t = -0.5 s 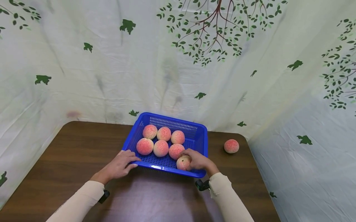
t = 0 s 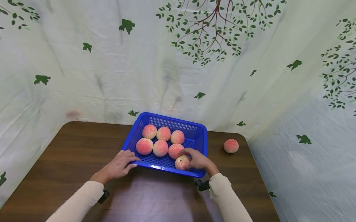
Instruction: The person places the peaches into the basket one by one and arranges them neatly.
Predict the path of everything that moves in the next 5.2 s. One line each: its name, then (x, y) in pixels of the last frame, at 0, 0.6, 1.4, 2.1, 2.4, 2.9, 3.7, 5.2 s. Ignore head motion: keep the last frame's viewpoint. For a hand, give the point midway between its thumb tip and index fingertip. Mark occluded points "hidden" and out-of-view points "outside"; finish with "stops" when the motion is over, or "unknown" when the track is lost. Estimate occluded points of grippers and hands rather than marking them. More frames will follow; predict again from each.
pink-red peach: (231, 146) (231, 146) (231, 146) (231, 146) (230, 144) (229, 144) (223, 134) (195, 136)
right hand: (177, 160) (180, 155) (207, 142) (229, 137) (224, 142) (223, 142) (217, 131) (189, 134)

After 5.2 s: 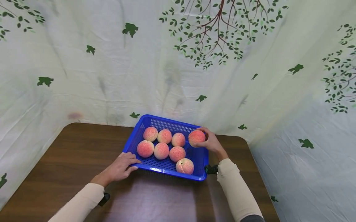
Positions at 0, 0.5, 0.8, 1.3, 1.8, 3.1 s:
pink-red peach: (196, 138) (192, 142) (191, 144) (191, 145) (191, 149) (191, 149)
right hand: (190, 137) (184, 141) (183, 145) (183, 144) (183, 141) unknown

